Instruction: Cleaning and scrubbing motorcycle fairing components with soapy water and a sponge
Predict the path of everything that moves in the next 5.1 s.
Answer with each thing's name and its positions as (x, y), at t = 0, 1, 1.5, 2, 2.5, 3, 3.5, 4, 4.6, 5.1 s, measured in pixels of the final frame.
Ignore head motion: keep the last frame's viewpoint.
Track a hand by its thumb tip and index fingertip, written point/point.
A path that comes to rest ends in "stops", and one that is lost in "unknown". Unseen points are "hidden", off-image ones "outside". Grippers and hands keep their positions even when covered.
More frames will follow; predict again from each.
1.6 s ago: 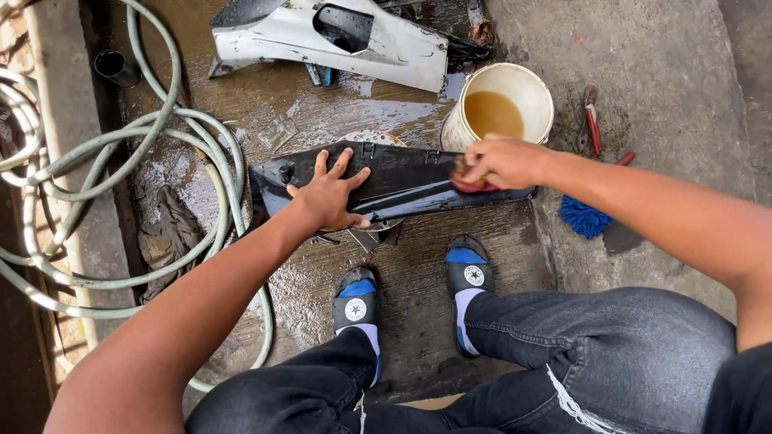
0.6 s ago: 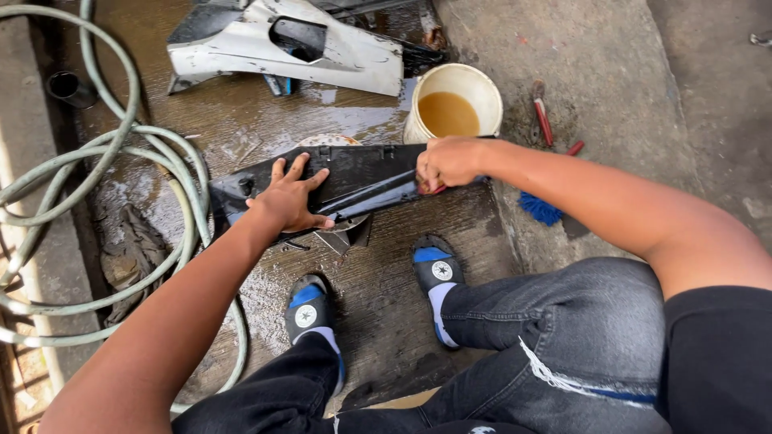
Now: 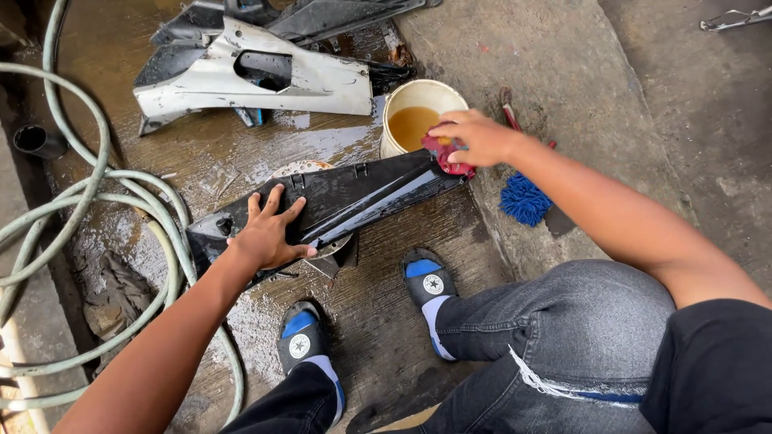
long black and red fairing panel: (328, 207) (326, 208) (331, 207) (324, 204) (321, 206) (325, 208) (329, 204) (328, 209) (317, 212) (298, 222)
red and yellow sponge cloth: (448, 153) (460, 143) (488, 180) (462, 173) (436, 143) (364, 151) (364, 163) (304, 181) (308, 186) (323, 187)
left hand: (321, 254)/(301, 200) (321, 253)/(300, 197) (317, 249)/(301, 198) (319, 246)/(300, 198) (320, 248)/(300, 201) (318, 249)/(302, 203) (321, 248)/(304, 202) (323, 249)/(304, 202) (315, 251)/(299, 207) (239, 305)/(196, 284)
right hand: (450, 156)/(428, 134) (466, 152)/(449, 147) (466, 179)/(463, 178) (449, 165)/(437, 165) (442, 140)/(435, 141) (377, 142)/(357, 156) (371, 172)/(365, 169) (315, 186)/(313, 182) (319, 191)/(313, 194) (292, 186)/(298, 190)

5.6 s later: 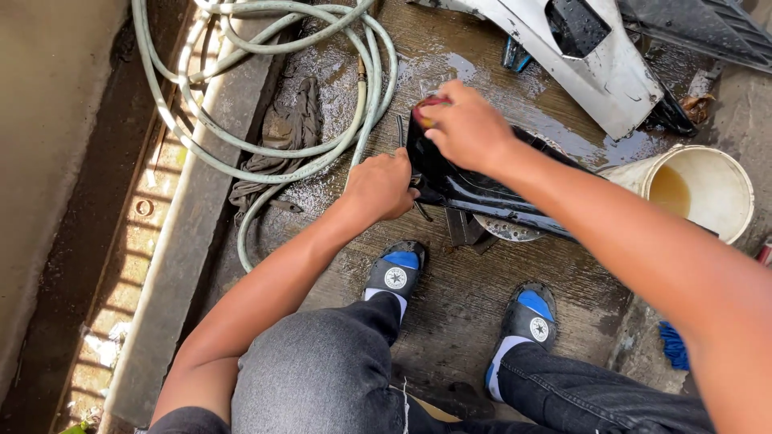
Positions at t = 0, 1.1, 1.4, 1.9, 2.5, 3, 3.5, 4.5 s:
long black and red fairing panel: (519, 183) (533, 177) (532, 176) (539, 183) (561, 212) (559, 192) (536, 193) (542, 173)
red and yellow sponge cloth: (428, 112) (439, 181) (464, 194) (602, 237) (646, 200) (633, 126) (420, 177) (427, 196)
left hand: (412, 193)/(394, 159) (416, 185)/(407, 161) (418, 186)/(406, 157) (421, 181)/(415, 142) (402, 109)/(410, 106) (428, 181)/(433, 138) (406, 160)/(405, 122) (432, 166)/(424, 133)
right hand: (430, 135)/(425, 116) (458, 189)/(440, 195) (483, 195)/(466, 206) (552, 260)/(571, 229) (647, 233)/(653, 228) (613, 140)/(618, 131) (424, 204)/(405, 186) (434, 208)/(418, 189)

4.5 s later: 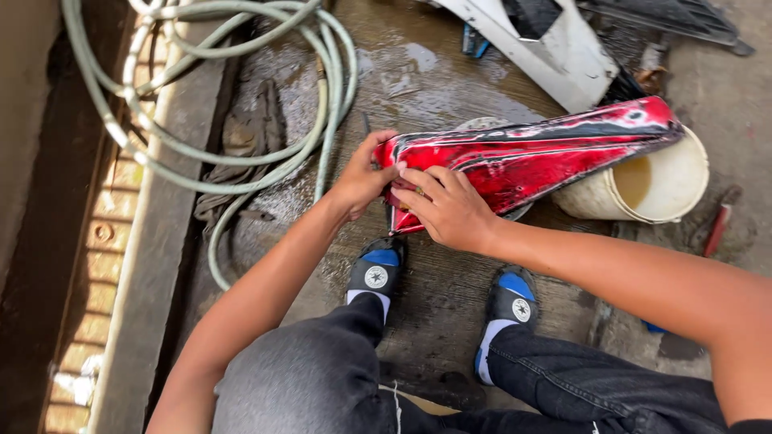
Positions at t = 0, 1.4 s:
red and yellow sponge cloth: (402, 193) (640, 117)
left hand: (405, 162)/(395, 130) (432, 220)/(434, 129)
right hand: (409, 204)/(392, 187) (623, 127)/(624, 115)

